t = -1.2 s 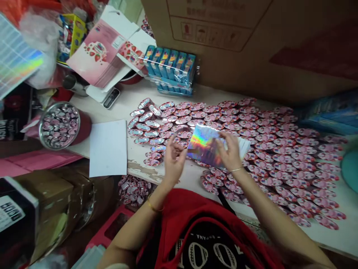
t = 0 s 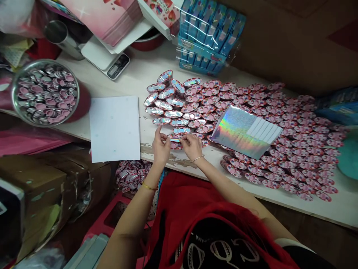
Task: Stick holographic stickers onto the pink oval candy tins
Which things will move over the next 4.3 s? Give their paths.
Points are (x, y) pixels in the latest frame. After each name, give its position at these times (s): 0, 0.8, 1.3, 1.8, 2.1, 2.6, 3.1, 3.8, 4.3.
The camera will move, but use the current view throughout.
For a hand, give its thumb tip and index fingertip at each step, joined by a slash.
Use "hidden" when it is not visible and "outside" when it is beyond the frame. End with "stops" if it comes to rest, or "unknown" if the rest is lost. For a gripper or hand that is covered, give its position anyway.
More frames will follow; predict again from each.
holographic sticker sheet: (246, 132) (246, 132) (246, 132) (246, 132) (246, 132) (246, 132) (246, 132) (243, 138) (240, 139)
holographic sticker strip: (175, 139) (174, 136) (169, 138) (163, 141) (159, 143) (173, 145) stops
pink oval candy tin: (162, 120) (162, 120) (157, 134) (154, 129) (157, 126) stops
left hand: (169, 137)/(160, 125) (165, 138)/(160, 133) (157, 136)/(155, 137) (150, 141)/(149, 142) (152, 143)/(148, 145) (167, 145)/(164, 147) (164, 144)/(153, 138) (242, 116)/(240, 117) (248, 125)/(250, 123)
right hand: (180, 138)/(181, 142) (184, 139)/(185, 130) (162, 138)/(159, 129) (159, 130)/(159, 126) (174, 136)/(172, 134) (179, 144)/(181, 148) (182, 146)/(181, 137) (259, 116)/(251, 121) (251, 115)/(246, 122)

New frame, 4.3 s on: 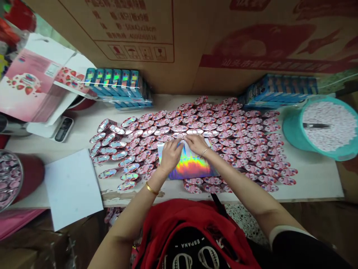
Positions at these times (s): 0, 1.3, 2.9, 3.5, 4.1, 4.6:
holographic sticker sheet: (187, 160) (203, 155) (203, 155) (203, 155) (191, 156) (194, 155)
holographic sticker strip: hidden (140, 154) (127, 135) (135, 135) stops
left hand: (182, 149)/(185, 146) (132, 154)/(118, 150) unknown
right hand: (184, 137)/(186, 143) (145, 149)/(150, 152) (130, 130)/(135, 134) (140, 131)/(135, 120) (187, 138)/(188, 140) (185, 135)/(185, 139)

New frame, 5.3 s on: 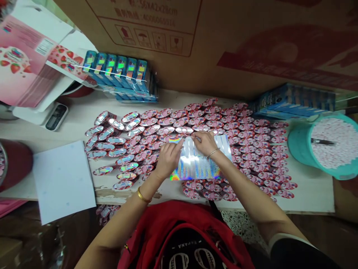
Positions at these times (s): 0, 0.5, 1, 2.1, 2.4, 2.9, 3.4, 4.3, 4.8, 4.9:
holographic sticker strip: (184, 139) (168, 147) (132, 147) (126, 153) (133, 153) (136, 150) stops
holographic sticker strip: hidden hidden hidden hidden hidden hidden hidden (178, 139) (165, 160) (156, 162)
left hand: (179, 151)/(182, 138) (160, 148)/(148, 132) (127, 150)/(111, 141) (119, 156)/(118, 158) (128, 154)/(128, 157) (130, 152)/(123, 148) (178, 147)/(181, 146) (171, 149)/(174, 135) (163, 159)/(158, 143) (154, 162)/(140, 147)
right hand: (193, 137)/(193, 140) (178, 145)/(178, 141) (139, 143)/(142, 145) (130, 148)/(136, 150) (139, 148)/(142, 151) (146, 148)/(141, 137) (186, 143)/(186, 144) (184, 142)/(184, 147) (187, 139)/(189, 142) (183, 141)/(185, 138)

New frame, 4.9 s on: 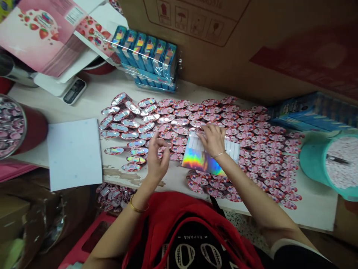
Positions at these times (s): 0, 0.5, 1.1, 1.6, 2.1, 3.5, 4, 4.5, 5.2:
holographic sticker sheet: (210, 154) (214, 155) (214, 155) (214, 155) (214, 155) (216, 155) (222, 161) (248, 187) (183, 185)
holographic sticker strip: (171, 148) (153, 149) (153, 142) (154, 143) (151, 144) (155, 142) stops
left hand: (169, 147)/(159, 130) (144, 150)/(128, 142) (144, 145)/(131, 138) (146, 145)/(135, 137) (143, 147)/(137, 145) (192, 144)/(188, 137) (262, 125)/(305, 99) (310, 263)/(311, 240) (144, 180)/(139, 179)
right hand: (197, 133)/(198, 131) (161, 141)/(163, 149) (159, 138)/(162, 141) (159, 140)/(162, 143) (160, 139)/(162, 132) (233, 156)/(248, 151) unknown

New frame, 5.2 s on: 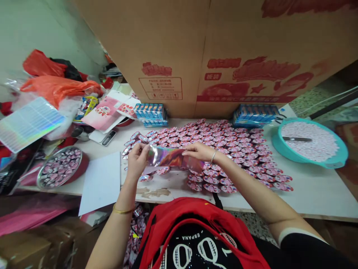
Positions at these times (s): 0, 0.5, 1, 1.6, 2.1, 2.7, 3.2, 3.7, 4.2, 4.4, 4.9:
holographic sticker sheet: (171, 158) (198, 154) (200, 161) (199, 164) (200, 162) (205, 160) stops
holographic sticker strip: hidden hidden hidden hidden (210, 138) (197, 140) (161, 163) (159, 166) (157, 165) (157, 167) (164, 170)
left hand: (149, 145)/(147, 150) (187, 142)/(182, 149) (207, 138)/(207, 134) (210, 143)/(211, 144) (205, 138)/(210, 128) (193, 139)/(184, 130) (156, 162)/(146, 160) (154, 167)/(147, 161) (152, 166)/(148, 164) (153, 169)/(151, 170) (159, 173)/(159, 174)
right hand: (182, 154)/(191, 158) (201, 138)/(202, 141) (211, 133)/(214, 140) (211, 134)/(214, 142) (212, 134)/(214, 141) (220, 135)/(221, 136) (164, 158)/(166, 163) (162, 163)/(164, 165) (163, 161)/(163, 156) (161, 162)/(163, 165) (168, 167)/(168, 170)

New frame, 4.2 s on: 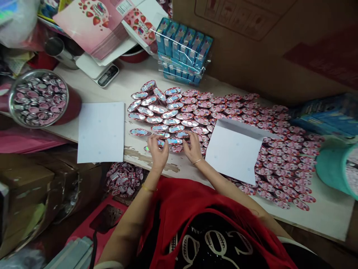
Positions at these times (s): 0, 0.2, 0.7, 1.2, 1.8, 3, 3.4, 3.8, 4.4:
holographic sticker sheet: (235, 149) (235, 149) (235, 149) (235, 149) (225, 158) (233, 153) (233, 162) (236, 155) (236, 151)
holographic sticker strip: (175, 140) (176, 146) stops
holographic sticker strip: hidden hidden hidden hidden hidden (267, 142) (264, 138) (261, 134) (197, 107)
left hand: (168, 141)/(163, 136) (171, 147)/(167, 148) (173, 149)/(172, 150) (179, 140)/(172, 133) (243, 137)/(244, 136) (262, 141)/(267, 134) (255, 138)/(271, 128) (251, 131)/(247, 109) (191, 107)/(176, 97)
right hand: (184, 139)/(184, 131) (183, 142)/(183, 144) (186, 146)/(185, 149) (215, 130)/(217, 118) (249, 150)/(261, 137) (273, 131)/(264, 138) (276, 132)/(267, 137) (283, 135)/(284, 134) (206, 106)/(206, 111)

